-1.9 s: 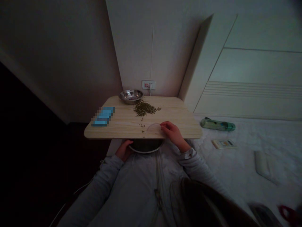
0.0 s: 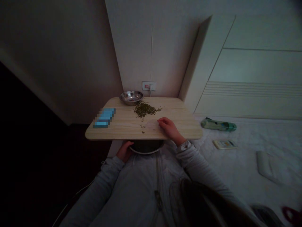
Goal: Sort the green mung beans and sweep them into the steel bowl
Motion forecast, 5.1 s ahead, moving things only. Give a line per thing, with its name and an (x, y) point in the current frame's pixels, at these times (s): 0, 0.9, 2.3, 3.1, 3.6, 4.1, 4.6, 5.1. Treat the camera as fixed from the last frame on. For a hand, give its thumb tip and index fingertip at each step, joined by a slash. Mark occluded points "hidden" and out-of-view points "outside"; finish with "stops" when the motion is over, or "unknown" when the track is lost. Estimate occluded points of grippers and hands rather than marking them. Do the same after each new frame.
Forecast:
right hand: (159, 123)/(158, 123) (157, 126)/(155, 125) (159, 125)/(157, 124) (157, 127)/(155, 126) (156, 129)/(155, 128) (160, 125)/(159, 125) stops

